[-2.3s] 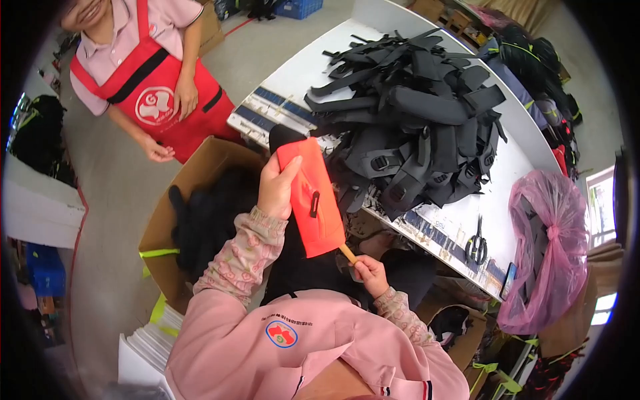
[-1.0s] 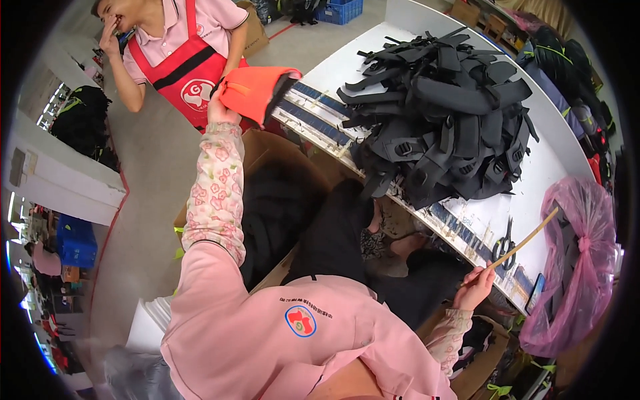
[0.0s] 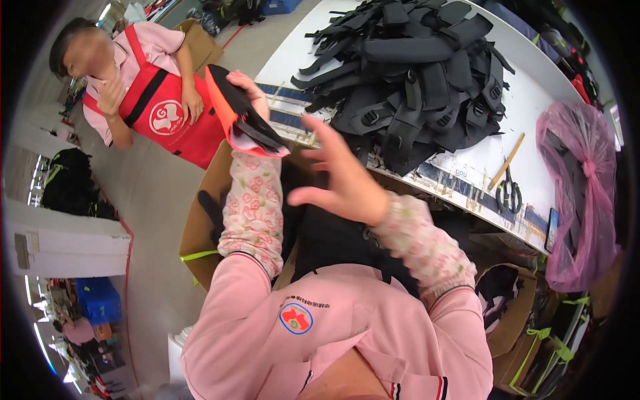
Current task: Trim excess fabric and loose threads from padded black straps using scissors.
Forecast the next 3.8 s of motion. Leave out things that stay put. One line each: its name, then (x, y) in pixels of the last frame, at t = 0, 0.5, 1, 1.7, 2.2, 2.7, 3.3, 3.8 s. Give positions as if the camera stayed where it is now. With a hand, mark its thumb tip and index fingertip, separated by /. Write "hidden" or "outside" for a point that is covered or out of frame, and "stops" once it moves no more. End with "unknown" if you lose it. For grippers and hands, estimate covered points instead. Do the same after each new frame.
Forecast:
orange and black fabric pad: (240, 115) (297, 109) (295, 124) (299, 119) (302, 114) (294, 118) stops
left hand: (222, 90)/(232, 71) (265, 134)/(294, 120) (305, 160)/(304, 150) (309, 150)/(312, 145) (308, 148)/(318, 144) (306, 150)/(319, 150) (314, 147)/(317, 149) (306, 150)/(317, 153)
right hand: (295, 202)/(305, 121) (314, 137)/(299, 117) (316, 155)/(308, 140) (315, 150)/(311, 142) (308, 152)/(308, 145) (316, 148)/(310, 145) (311, 140)/(300, 141) (310, 142)/(298, 144)

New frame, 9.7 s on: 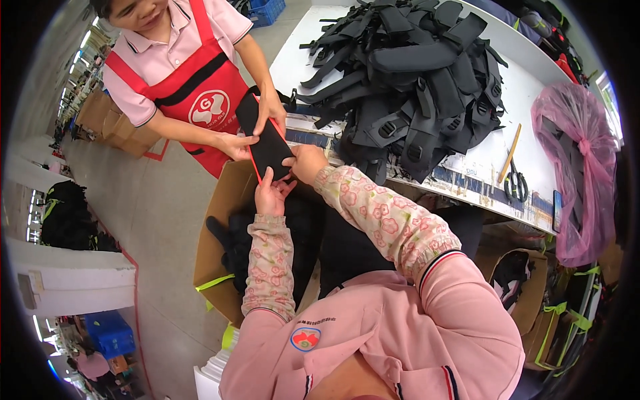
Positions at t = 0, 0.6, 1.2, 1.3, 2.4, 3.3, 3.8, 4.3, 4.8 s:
orange and black fabric pad: (266, 143) (266, 136) (274, 143) (276, 141) (257, 147) (165, 156) (165, 156) hidden hidden
left hand: (269, 169)/(280, 167) (269, 167)/(278, 168) (272, 172)/(279, 170) (271, 172)/(279, 169) (269, 174)/(275, 175) (371, 213)/(372, 216) (370, 214)/(372, 215) (341, 220)/(344, 221) (382, 205)/(383, 206)
right hand: (285, 164)/(293, 161) (280, 141)/(288, 151) (296, 162)/(306, 165) (295, 161)/(306, 165) (328, 190)/(328, 191) (509, 179)/(517, 171) (507, 179)/(512, 177) (506, 180)/(509, 176) (458, 140)/(455, 135)

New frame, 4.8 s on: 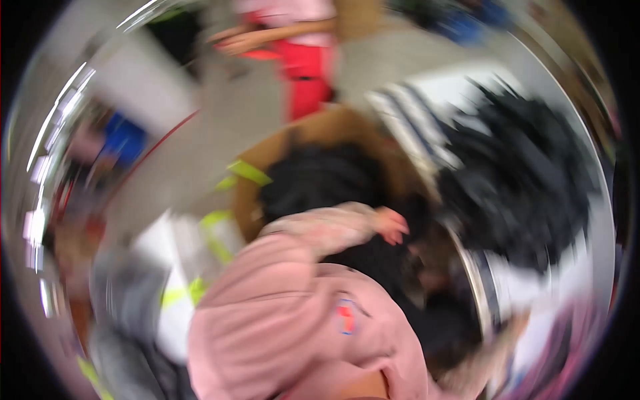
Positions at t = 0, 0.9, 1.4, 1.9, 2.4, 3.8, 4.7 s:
black scissors: (518, 292) (518, 292) (518, 292) (530, 306) (526, 316) (546, 315) (439, 226)
long padded black strap: (516, 143) (516, 143) (516, 143) (516, 143) (528, 149) (446, 190) (420, 175)
left hand: (407, 231)/(406, 234) (389, 224)/(392, 225) (373, 215)/(374, 221) (401, 184)/(402, 191) (486, 116)/(480, 119) (401, 49)/(416, 60) (393, 167)/(407, 189)
right hand: (495, 236)/(496, 230) (385, 240)/(389, 240) (508, 307)/(515, 302) (501, 311)/(506, 319) (497, 306)/(502, 311) (504, 297)/(508, 291) (406, 231)/(415, 226)

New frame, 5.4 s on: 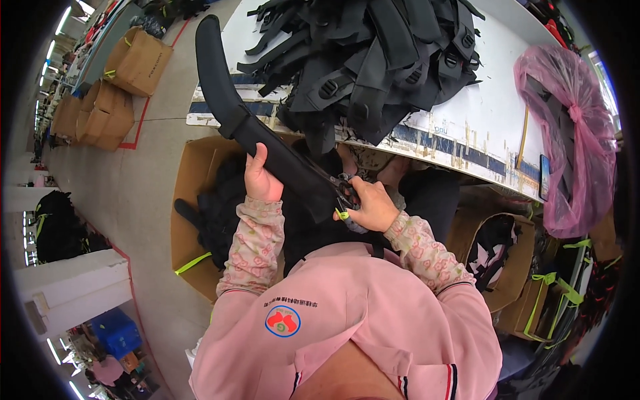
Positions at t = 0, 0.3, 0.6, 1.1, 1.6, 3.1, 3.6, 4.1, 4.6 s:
black scissors: (337, 188) (337, 188) (337, 188) (337, 188) (332, 182) (331, 176) (331, 184) (333, 181) (345, 189)
long padded black strap: (252, 132) (254, 133) (253, 134) (257, 139) (259, 138) (267, 143) (268, 148) (274, 149) (289, 159)
left hand: (256, 145)/(263, 134) (258, 147)/(264, 134) (257, 148)/(262, 135) (266, 154)/(268, 139) (271, 156)/(272, 142) (287, 170)/(283, 153) (290, 171)/(287, 155) (299, 174)/(295, 156) (260, 176)/(262, 155)
right hand: (336, 218)/(352, 192) (336, 216)/(355, 195) (338, 214)/(355, 198) (336, 212)/(353, 195) (330, 211)/(345, 188) (323, 202)/(346, 185) (328, 206)/(345, 186) (332, 202)/(347, 187) (333, 210)/(340, 193)

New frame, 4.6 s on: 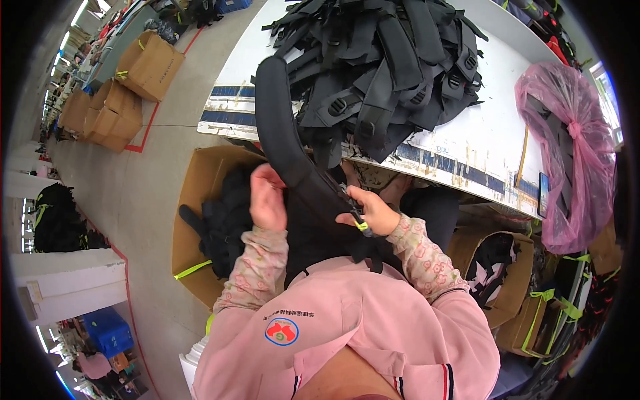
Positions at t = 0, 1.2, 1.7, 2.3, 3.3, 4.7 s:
black scissors: (349, 203) (339, 199) stops
long padded black strap: (297, 172) (286, 176) (285, 177) (286, 183) (288, 179) (298, 186)
left hand: (269, 186)/(271, 166) (270, 169)/(283, 157) (275, 175)/(280, 159) (278, 181)/(284, 169) (285, 185)/(291, 170) (276, 168)/(287, 162)

